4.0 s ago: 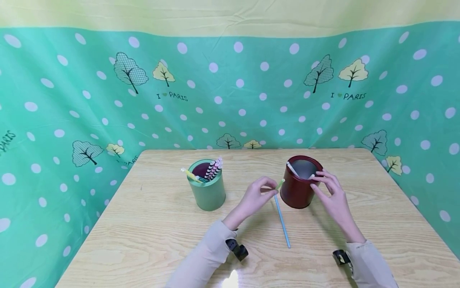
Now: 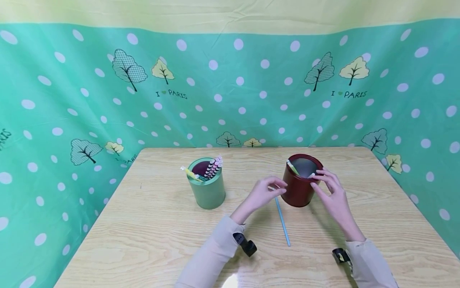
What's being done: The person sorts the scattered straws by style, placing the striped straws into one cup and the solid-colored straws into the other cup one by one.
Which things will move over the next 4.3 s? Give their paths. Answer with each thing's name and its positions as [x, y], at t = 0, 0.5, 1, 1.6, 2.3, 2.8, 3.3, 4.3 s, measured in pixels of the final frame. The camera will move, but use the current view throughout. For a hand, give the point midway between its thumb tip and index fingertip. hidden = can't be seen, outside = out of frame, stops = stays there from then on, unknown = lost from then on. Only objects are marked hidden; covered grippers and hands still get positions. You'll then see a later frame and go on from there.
left hand: [285, 188] [282, 204] [281, 210] [281, 215] [281, 217] [279, 218] [279, 221] [282, 218]

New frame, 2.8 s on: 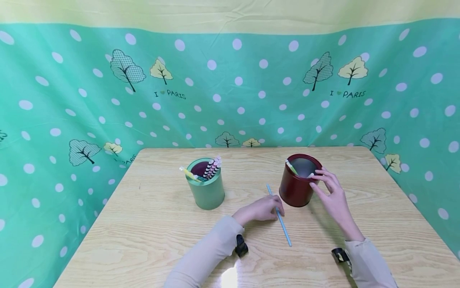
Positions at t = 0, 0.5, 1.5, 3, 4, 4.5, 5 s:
blue straw: [279, 214] [279, 216] [281, 212] [286, 195] [282, 178] [284, 168] [290, 164]
left hand: [278, 219] [278, 221] [281, 218] [282, 197] [281, 180] [284, 171] [290, 166]

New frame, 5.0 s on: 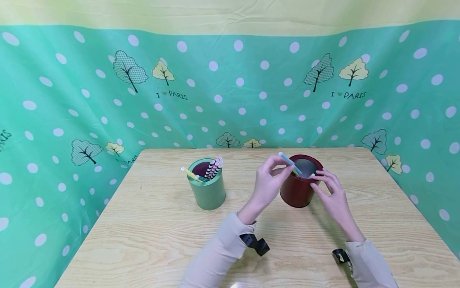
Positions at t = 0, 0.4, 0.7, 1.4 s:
blue straw: [291, 164] [296, 165] [298, 166] [304, 175]
left hand: [291, 166] [295, 165] [297, 167] [288, 175]

